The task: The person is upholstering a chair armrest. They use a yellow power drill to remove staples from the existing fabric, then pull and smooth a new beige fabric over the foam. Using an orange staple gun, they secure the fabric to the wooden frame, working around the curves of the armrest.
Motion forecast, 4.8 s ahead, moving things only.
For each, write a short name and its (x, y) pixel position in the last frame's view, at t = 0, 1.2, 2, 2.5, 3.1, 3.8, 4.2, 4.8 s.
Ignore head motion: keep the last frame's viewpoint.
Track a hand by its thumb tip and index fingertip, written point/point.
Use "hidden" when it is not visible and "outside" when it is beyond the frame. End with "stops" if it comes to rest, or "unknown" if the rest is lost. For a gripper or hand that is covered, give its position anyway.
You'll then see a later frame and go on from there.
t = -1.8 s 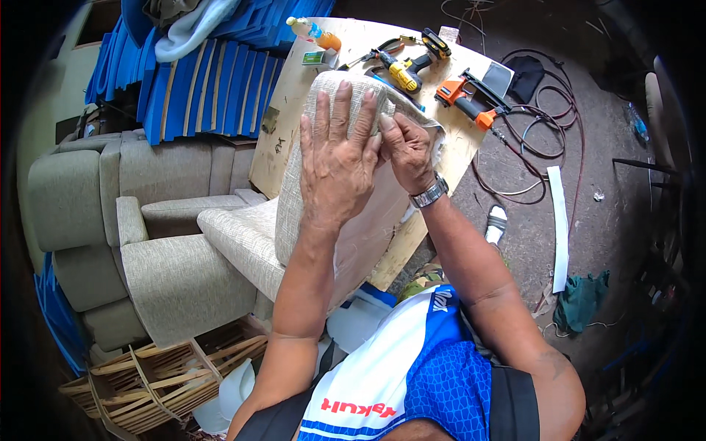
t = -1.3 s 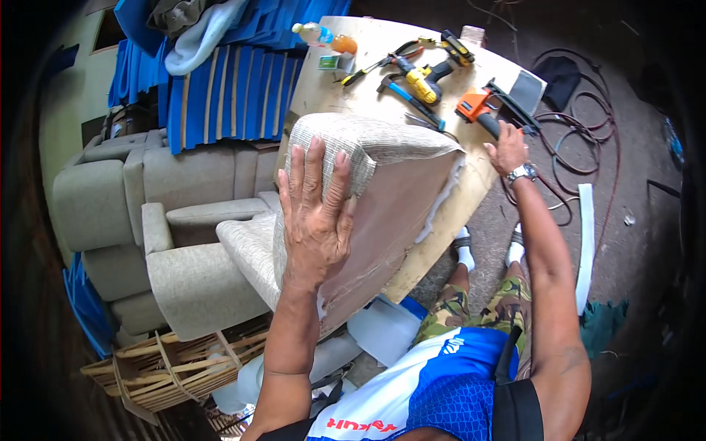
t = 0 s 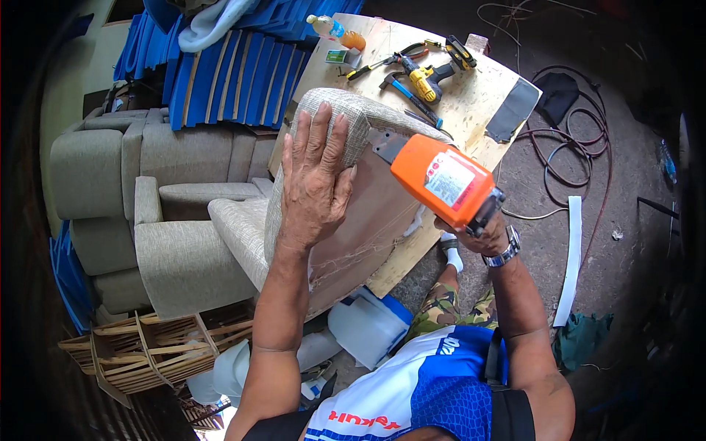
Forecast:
orange pneumatic staple gun: (441, 182) (478, 119) (455, 153) (455, 153) (455, 153) (455, 153) (455, 153) (481, 119)
beige upholstered chair: (325, 209) (324, 189) (306, 227) (310, 241) (315, 236) (321, 226) (310, 235) (341, 195)
left hand: (350, 174)/(347, 119) (361, 171)/(335, 118) (261, 132)/(328, 108) (315, 196)/(317, 130) (346, 250)/(347, 200) (367, 145)/(382, 107) (361, 169)/(374, 128) (340, 196)/(347, 151)
right hand: (434, 216)/(434, 199) (448, 136)/(453, 125) (369, 184)/(369, 194) (377, 183)/(386, 184) (395, 176)/(415, 167) (404, 175)/(401, 178) (380, 178)/(374, 173) (481, 144)/(493, 122)

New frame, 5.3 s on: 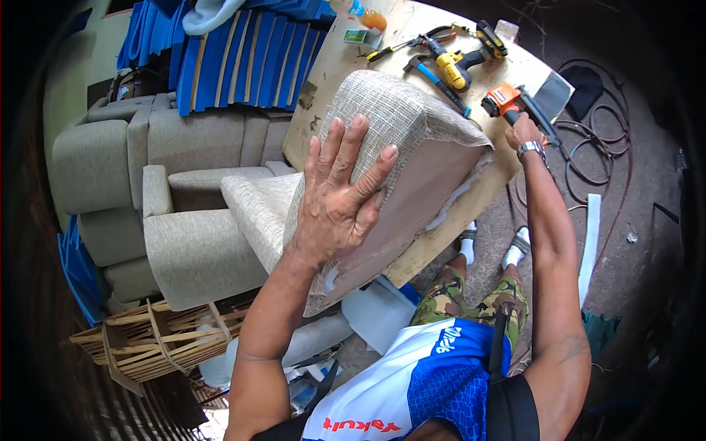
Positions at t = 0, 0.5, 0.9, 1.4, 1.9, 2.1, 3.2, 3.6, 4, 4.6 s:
orange pneumatic staple gun: (515, 110) (481, 216) (452, 248) (509, 154) (518, 108) (514, 133) stops
beige upholstered chair: (359, 193) (362, 204) (355, 210) (361, 203) (359, 192) (343, 211) (342, 231) (342, 229) (347, 226) (363, 218)
left hand: (374, 197)/(397, 154) (376, 194)/(396, 148) (370, 200)/(395, 147) (376, 199)/(392, 156) (383, 195)/(371, 140) (353, 213)/(361, 139) (314, 200)/(341, 145) (352, 182)/(380, 124) (413, 152)/(423, 92) (369, 233)/(368, 190)
right hand: (512, 130)/(521, 120) (458, 246)/(463, 220) (443, 265)/(448, 234) (506, 184)/(519, 157) (497, 125)/(500, 111) (451, 182)/(441, 182) (392, 245)/(379, 230) (392, 246)/(384, 243) (392, 238)/(385, 245) (426, 226)/(425, 228)

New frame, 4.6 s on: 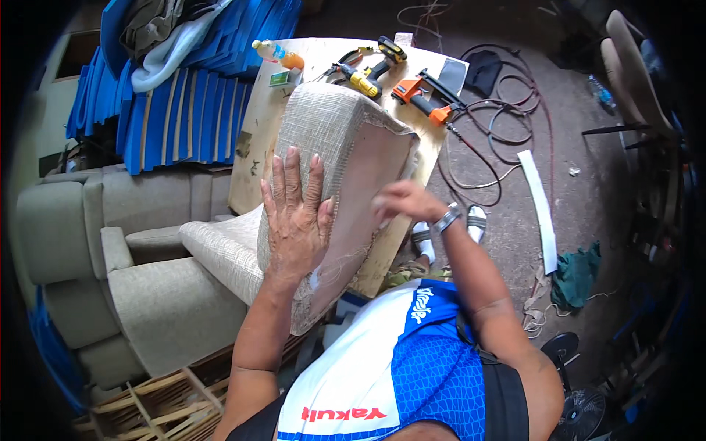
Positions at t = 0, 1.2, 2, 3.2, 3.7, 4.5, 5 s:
orange pneumatic staple gun: (424, 100) (447, 181) (392, 200) (432, 100) (419, 112) stops
beige upholstered chair: (320, 209) (325, 208) (323, 215) (323, 191) (308, 222) (294, 225) (309, 248)
left hand: (329, 201)/(319, 159) (327, 181)/(332, 138) (322, 185)/(330, 137) (325, 203)/(317, 164) (199, 212)/(190, 194) (258, 252)/(247, 238) (293, 294)/(289, 274)
right hand: (377, 202)/(377, 209) (444, 204)/(455, 190) (385, 220)/(387, 209) (423, 122)/(430, 100) (414, 196)/(418, 176) (386, 140)/(383, 116) (415, 140)/(392, 131)

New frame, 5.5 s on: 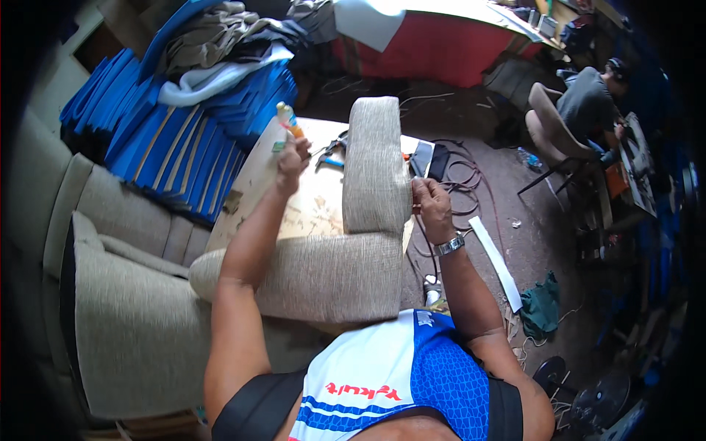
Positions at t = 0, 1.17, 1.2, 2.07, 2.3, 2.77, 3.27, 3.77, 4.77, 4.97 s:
orange pneumatic staple gun: (411, 163) (411, 163) (411, 163) (411, 163) (411, 163) (411, 163) (411, 163) (406, 167) (446, 169) (443, 184)
beige upholstered chair: (353, 232) (363, 237) (362, 238) (356, 235) (355, 231) (358, 230) (372, 213) (372, 193) (367, 210) (366, 211)
left hand: (287, 134)/(308, 140) (337, 139)/(362, 137) (337, 139)/(362, 137) (409, 203)/(403, 166) (371, 112)/(366, 99) (405, 161)/(406, 138) (388, 157)/(376, 133) (390, 188)/(384, 159) (385, 193)/(387, 158) unknown
right hand: (417, 180)/(409, 185) (420, 166)/(422, 183) (420, 163)/(422, 182) (411, 184)/(405, 181) (408, 180)/(401, 189) (409, 181)/(397, 190) (398, 190)/(390, 204) (405, 187)/(408, 182) (447, 190)/(446, 187) (444, 210)/(438, 203)

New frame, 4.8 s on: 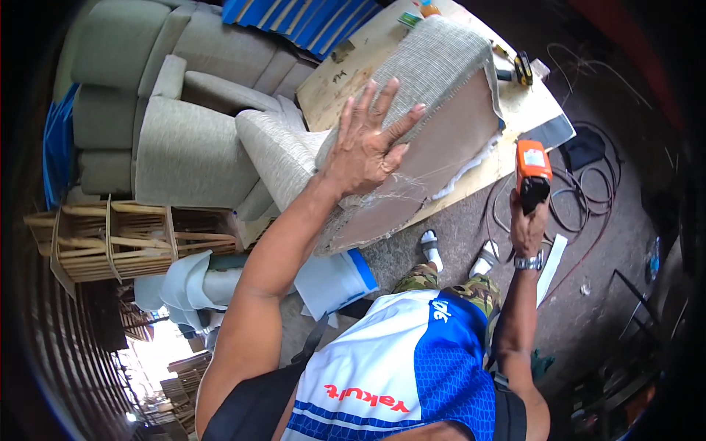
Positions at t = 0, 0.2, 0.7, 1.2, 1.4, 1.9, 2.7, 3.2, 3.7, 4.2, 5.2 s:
orange pneumatic staple gun: (533, 173) (503, 186) (460, 174) (438, 193) (445, 199) (525, 140) (518, 136) stops
beige upholstered chair: (386, 149) (386, 148) (386, 147) (384, 148) (386, 141) (398, 134) (367, 164) (367, 164) (370, 173) (361, 168) (366, 167)
right hand: (516, 194)/(522, 189) (485, 211)/(490, 197) (446, 202)/(453, 190) (434, 220)/(443, 205) (442, 221)/(452, 202) (509, 154)/(524, 135) (429, 203)/(411, 195) (408, 226)/(398, 205) (405, 208)/(409, 199) (394, 207)/(389, 195) (381, 213)/(382, 208)

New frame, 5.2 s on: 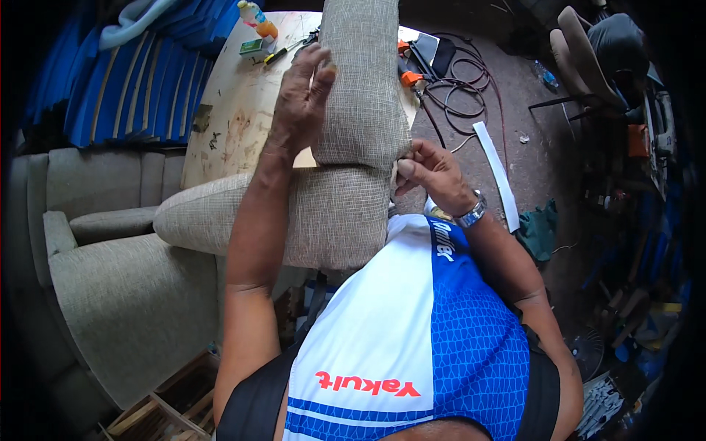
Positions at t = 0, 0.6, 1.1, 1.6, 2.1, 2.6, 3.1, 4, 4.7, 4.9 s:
orange pneumatic staple gun: (410, 64) (410, 64) (410, 64) (410, 64) (410, 64) (410, 64) (400, 59) (496, 117) (454, 121) (450, 132)
beige upholstered chair: (336, 154) (324, 148) (327, 148) (317, 141) (329, 140) (338, 131) (332, 121) (338, 130) (332, 135) (334, 135)
left hand: (328, 72)/(325, 53) (290, 34)/(303, 31) (364, 93)/(344, 55) (283, 25)/(293, 17) (368, 79)/(347, 43) (380, 136)/(385, 87) (375, 135)/(374, 82) (375, 122)/(382, 64) (365, 132)/(379, 64) (372, 133)/(380, 62)
right hand: (406, 157)/(396, 160) (396, 127)/(387, 140) (393, 126)/(380, 142) (385, 132)/(378, 149) (387, 138)/(378, 150) (413, 121)/(403, 122) (397, 81)/(401, 73) (473, 154)/(467, 149) (426, 166)/(429, 144) (426, 174)/(424, 150)

